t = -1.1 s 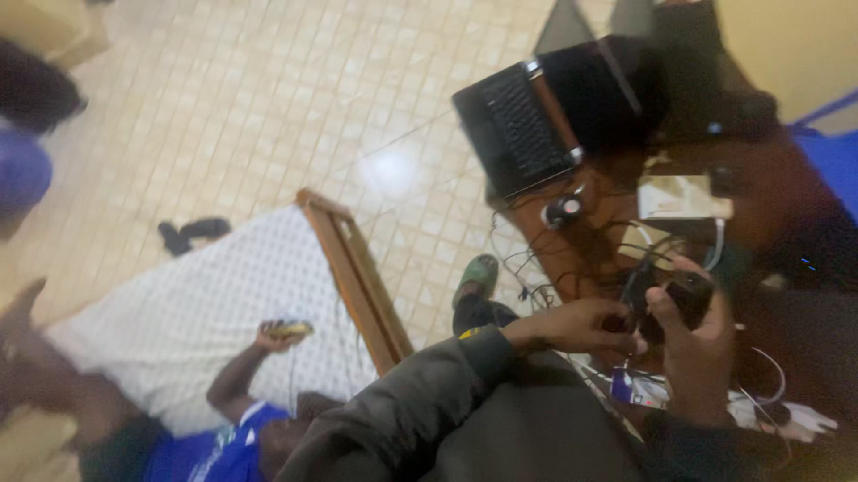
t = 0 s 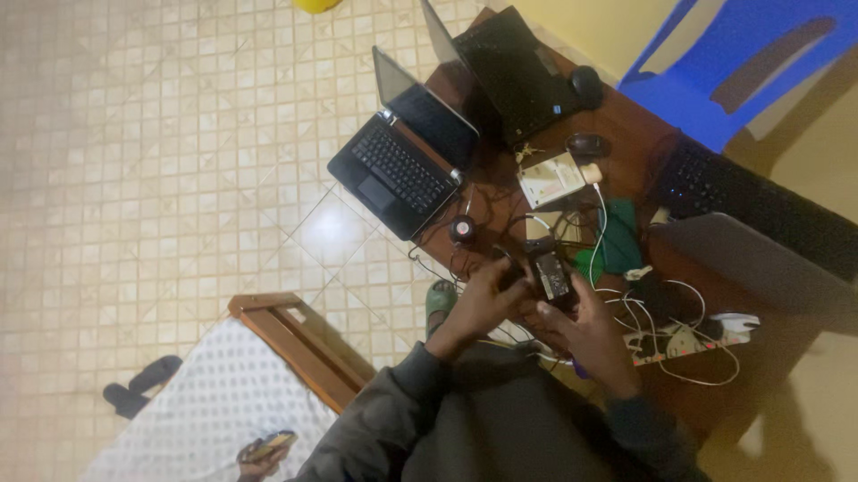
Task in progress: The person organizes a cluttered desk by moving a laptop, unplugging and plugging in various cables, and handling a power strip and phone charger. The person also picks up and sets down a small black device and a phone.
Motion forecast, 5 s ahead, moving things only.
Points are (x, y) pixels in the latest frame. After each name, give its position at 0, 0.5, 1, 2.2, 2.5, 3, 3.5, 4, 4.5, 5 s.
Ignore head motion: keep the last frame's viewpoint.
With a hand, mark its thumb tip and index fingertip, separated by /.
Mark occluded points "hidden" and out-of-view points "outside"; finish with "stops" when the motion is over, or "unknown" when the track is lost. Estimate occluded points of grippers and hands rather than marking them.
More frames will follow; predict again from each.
black laptop power adapter with cable: (551, 277) (545, 273) (539, 269) (535, 264) (516, 258) (477, 218) (474, 231) (456, 246) (465, 238) (464, 224)
left hand: (527, 282)/(530, 270) (513, 249)/(515, 270) (505, 242)/(526, 269) (517, 256)/(522, 272) (513, 258)/(512, 255) (464, 205)/(494, 214) (492, 239)/(492, 227) (463, 244)/(468, 224) (476, 241)/(475, 253) (469, 236)/(475, 241)
right hand: (541, 305)/(554, 271) (532, 303)/(550, 270) (525, 299)/(547, 260) (525, 304)/(548, 252) (512, 302)/(544, 260) (527, 336)/(518, 299) (516, 335)/(523, 353) (514, 343)/(511, 343) (517, 335)/(510, 335) (551, 298)/(549, 286)

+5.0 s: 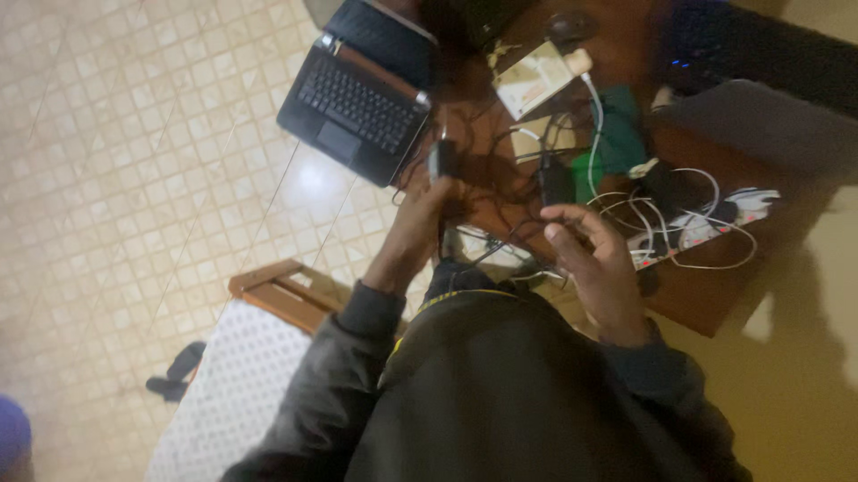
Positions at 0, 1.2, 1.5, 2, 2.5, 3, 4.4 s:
black laptop power adapter with cable: (444, 167) (454, 138) (446, 161) (442, 167) (413, 184) (363, 177) (371, 317)
left hand: (451, 181)/(459, 185) (457, 137)/(457, 127) (480, 186)/(487, 163) (470, 184)/(468, 172) (438, 190)/(446, 184) (385, 173)/(393, 178) (401, 368)/(396, 288)
right hand: (553, 233)/(548, 219) (533, 277)/(524, 275) (595, 257)/(579, 236) (840, 259)/(781, 212) outside outside (561, 288)/(555, 271)

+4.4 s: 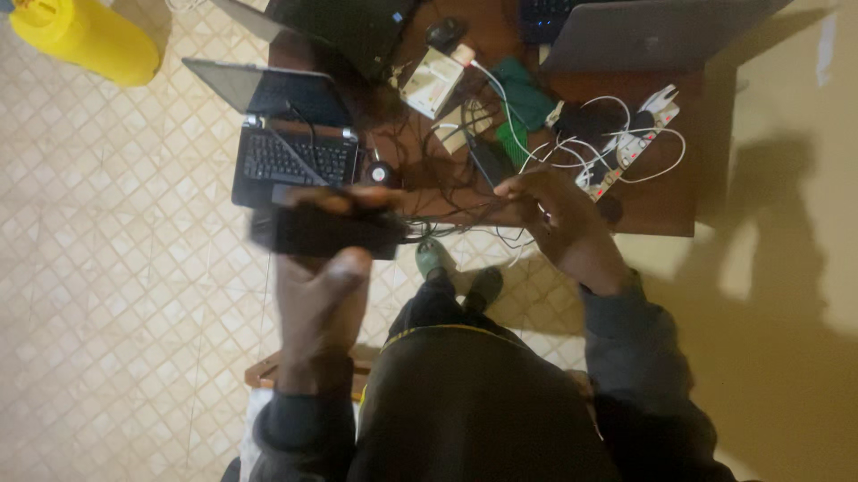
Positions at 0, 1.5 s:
black laptop power adapter with cable: (326, 230) (90, 212)
left hand: (362, 258)/(344, 209) (122, 216)/(111, 176)
right hand: (517, 204)/(508, 195) (442, 261)/(442, 255)

